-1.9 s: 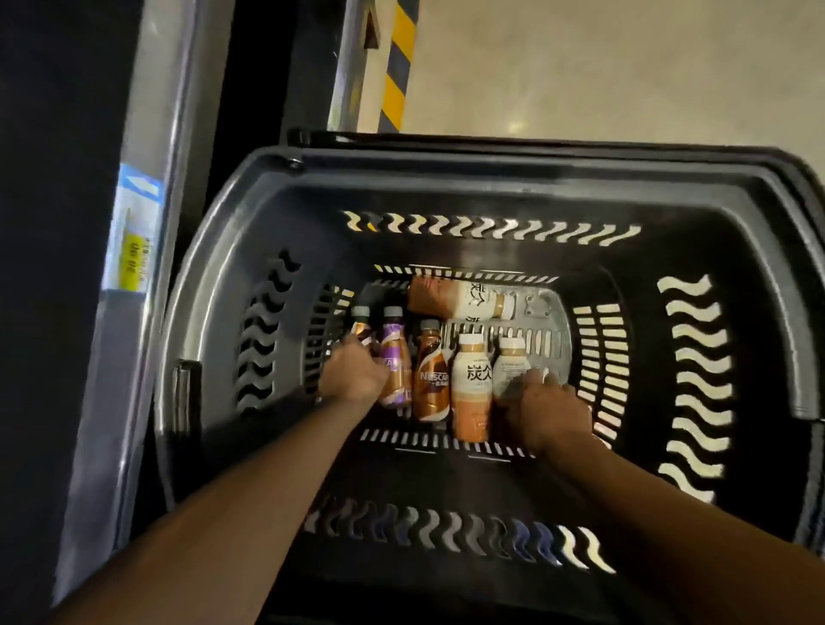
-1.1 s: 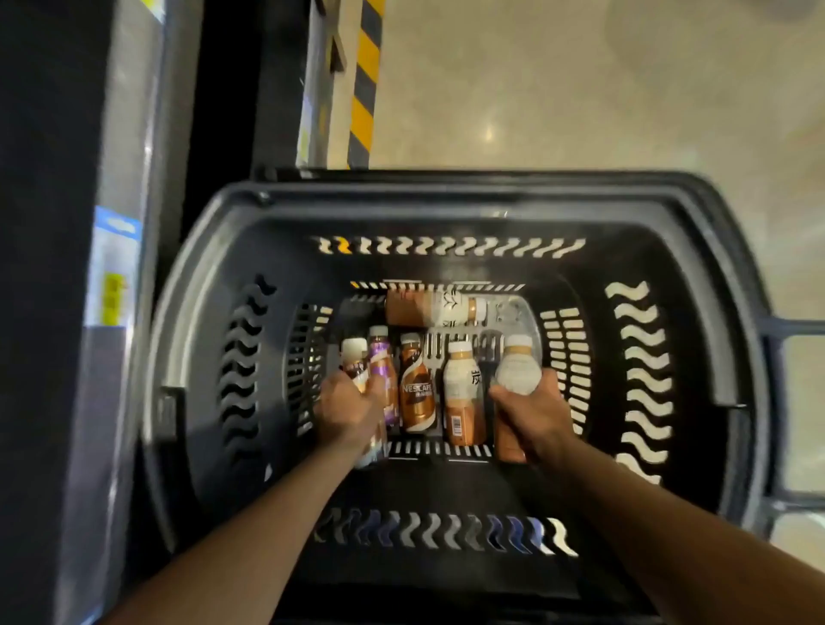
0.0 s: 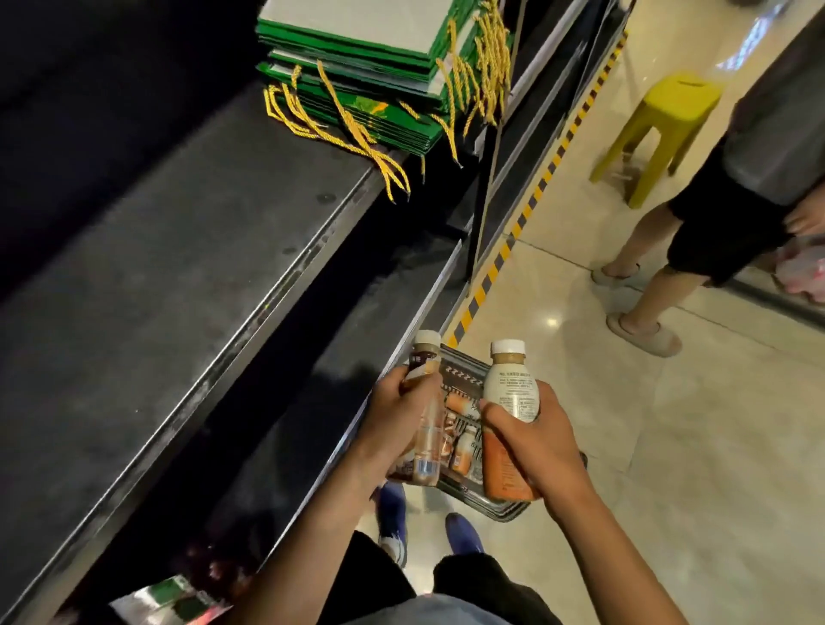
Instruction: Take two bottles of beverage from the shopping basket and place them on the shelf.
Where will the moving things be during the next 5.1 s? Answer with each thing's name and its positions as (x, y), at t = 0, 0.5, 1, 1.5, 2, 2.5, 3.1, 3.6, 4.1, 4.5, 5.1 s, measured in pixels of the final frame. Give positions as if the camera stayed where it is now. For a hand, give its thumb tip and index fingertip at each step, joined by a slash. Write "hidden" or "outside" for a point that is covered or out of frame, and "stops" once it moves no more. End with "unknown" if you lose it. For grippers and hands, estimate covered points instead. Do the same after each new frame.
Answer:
brown Nescafe coffee bottle: (421, 410) outside hidden hidden hidden hidden hidden hidden hidden hidden hidden
white and orange Tanbing coffee bottle: (511, 420) (338, 467) hidden hidden hidden hidden hidden hidden hidden hidden hidden
left hand: (439, 376)/(439, 380) (192, 548)/(202, 555) unknown
right hand: (479, 402)/(506, 389) (282, 490)/(298, 464) unknown

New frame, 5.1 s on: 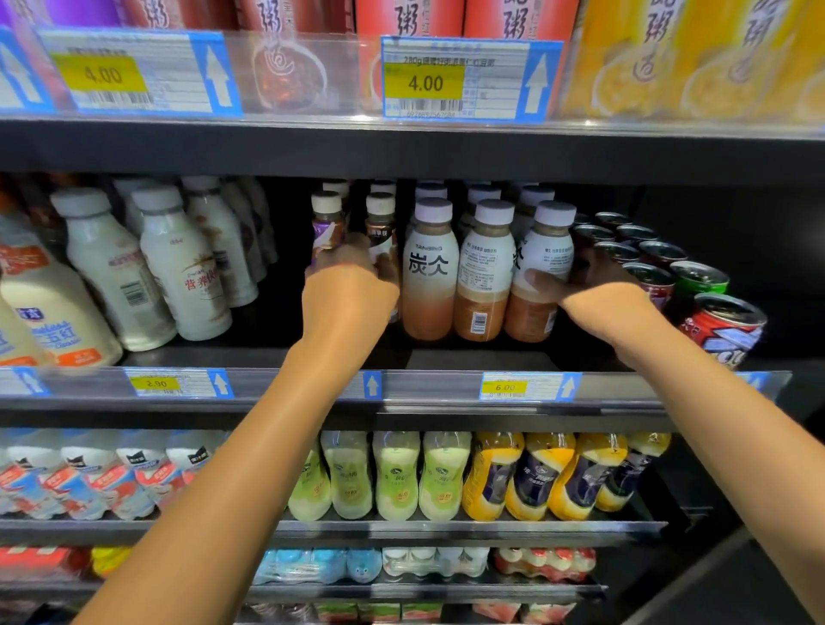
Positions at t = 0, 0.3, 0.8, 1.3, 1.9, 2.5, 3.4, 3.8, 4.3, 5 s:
left hand: (375, 261)/(370, 268) (519, 295)/(504, 310) outside outside outside outside outside outside outside outside
right hand: (514, 268)/(555, 260) (591, 307)/(628, 343) outside outside outside outside outside outside outside outside

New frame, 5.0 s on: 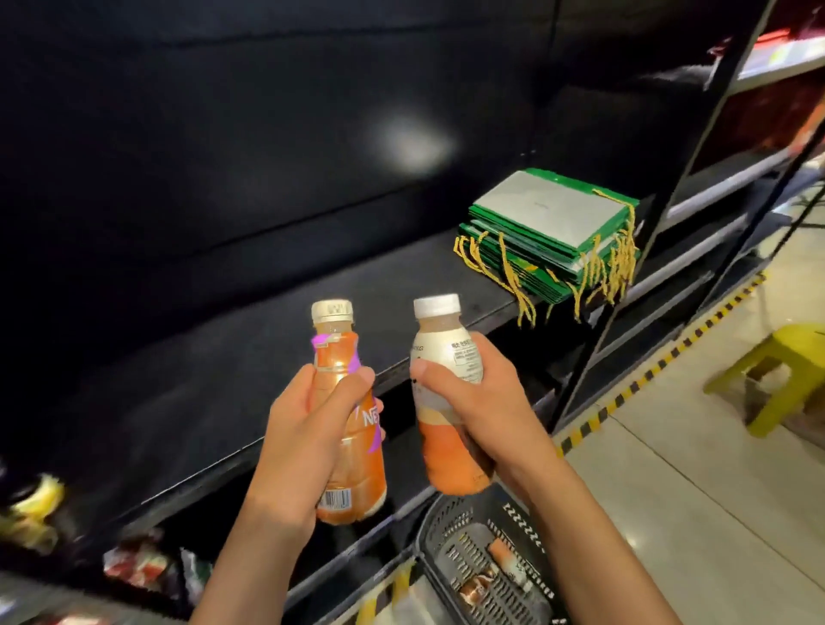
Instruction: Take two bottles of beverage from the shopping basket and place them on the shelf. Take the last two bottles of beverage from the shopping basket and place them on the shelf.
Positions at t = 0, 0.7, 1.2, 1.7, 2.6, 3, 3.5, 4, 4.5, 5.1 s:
purple and brown Nescafe bottle: (344, 412) hidden hidden hidden outside outside outside outside outside hidden
white and orange Tanbing coffee bottle: (449, 396) outside hidden hidden outside outside outside outside outside hidden

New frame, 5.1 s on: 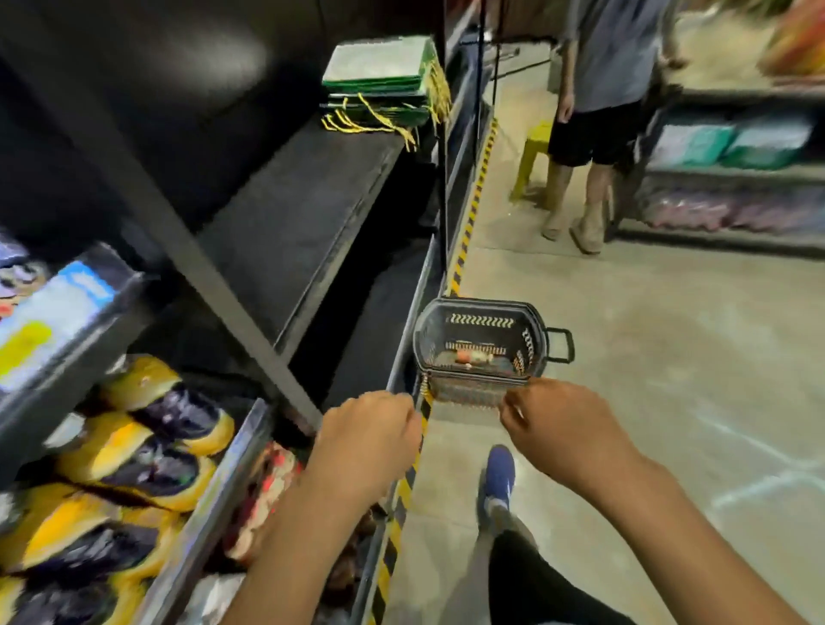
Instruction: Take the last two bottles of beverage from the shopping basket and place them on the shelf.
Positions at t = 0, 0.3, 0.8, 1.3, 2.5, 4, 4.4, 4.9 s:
brown Nescafe coffee bottle: hidden (466, 367) (466, 367) (466, 367) (458, 357) (460, 242) (445, 223) (383, 225)
white and orange Tanbing coffee bottle: (473, 357) (473, 357) (473, 357) (473, 357) (494, 352) (505, 242) (478, 215) (392, 197)
left hand: (419, 403)/(403, 428) (468, 310)/(459, 323) (479, 273)/(476, 282) (474, 346)/(473, 349) (466, 359)/(454, 354) (473, 239)/(464, 239) (455, 214)/(443, 219) (384, 204)/(366, 210)
right hand: (500, 395)/(512, 413) (532, 299)/(542, 316) (518, 267)/(523, 277) (490, 327)/(491, 335) (484, 347)/(497, 344) (490, 236)/(506, 243) (470, 217)/(474, 212) (388, 208)/(378, 197)

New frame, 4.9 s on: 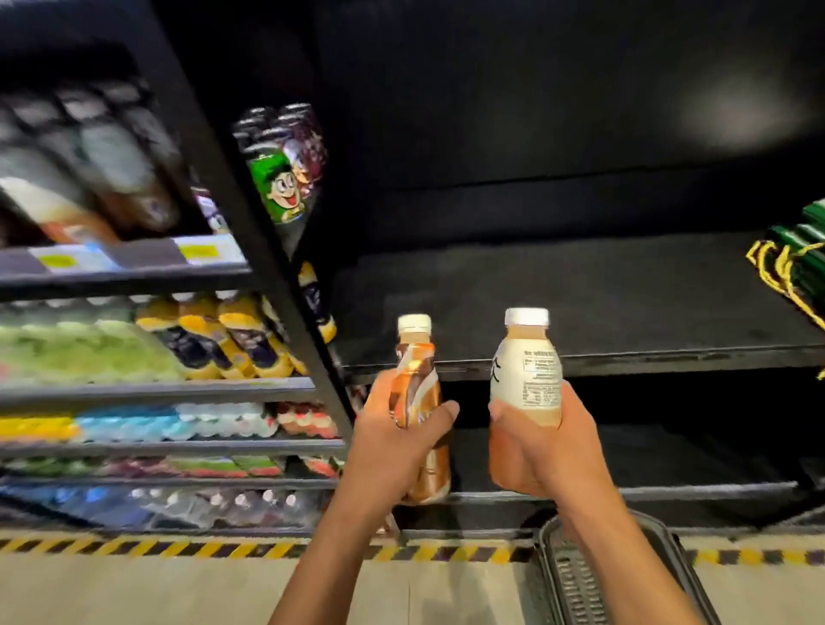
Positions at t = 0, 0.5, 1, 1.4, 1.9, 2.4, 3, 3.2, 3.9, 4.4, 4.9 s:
white and orange Tanbing coffee bottle: (45, 193) (45, 193) (45, 193) (45, 193) (45, 193) (45, 193) (45, 193) (45, 193) (43, 186) (64, 189) (60, 188)
brown Nescafe coffee bottle: (420, 410) outside outside outside outside outside outside stops
white and orange Tanbing coffee bottle: (526, 402) (132, 424) (6, 343) (5, 224) (45, 169) (124, 176) (131, 187) (131, 186) (104, 184) (123, 186) (117, 184)
left hand: (455, 399)/(433, 381) outside outside outside outside outside outside outside (43, 223)/(24, 205) (65, 220)/(49, 206) (61, 223)/(46, 205)
right hand: (487, 405)/(514, 385) (22, 460)/(85, 403) outside outside outside/(8, 150) (52, 189)/(103, 166) (75, 205)/(107, 190) (75, 206)/(111, 194) (47, 210)/(116, 183) (75, 210)/(144, 168) (63, 211)/(138, 152)

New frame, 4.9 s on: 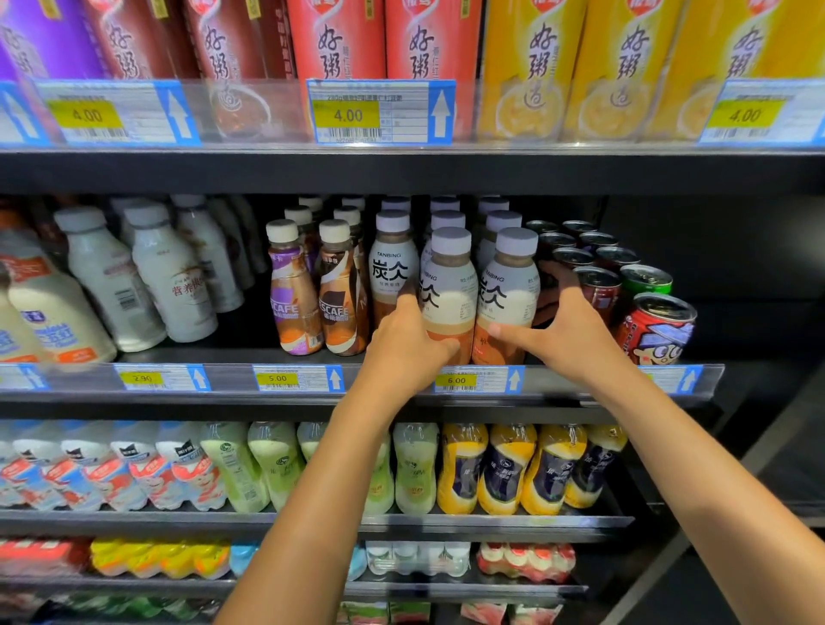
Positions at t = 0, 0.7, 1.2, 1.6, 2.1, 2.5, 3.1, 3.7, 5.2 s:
left hand: (458, 338)/(423, 314) (469, 334)/(427, 318) (478, 333)/(422, 321) (478, 332)/(418, 318) (476, 332)/(415, 314) (476, 313)/(415, 306) (284, 315)/(262, 283) (296, 337)/(290, 297) (309, 334)/(290, 293)
right hand: (485, 328)/(536, 268) (500, 328)/(522, 283) (496, 336)/(520, 284) (497, 333)/(518, 282) (494, 333)/(516, 282) (478, 308)/(536, 253) (334, 301)/(370, 302) (319, 318)/(352, 330) (322, 324)/(365, 318)

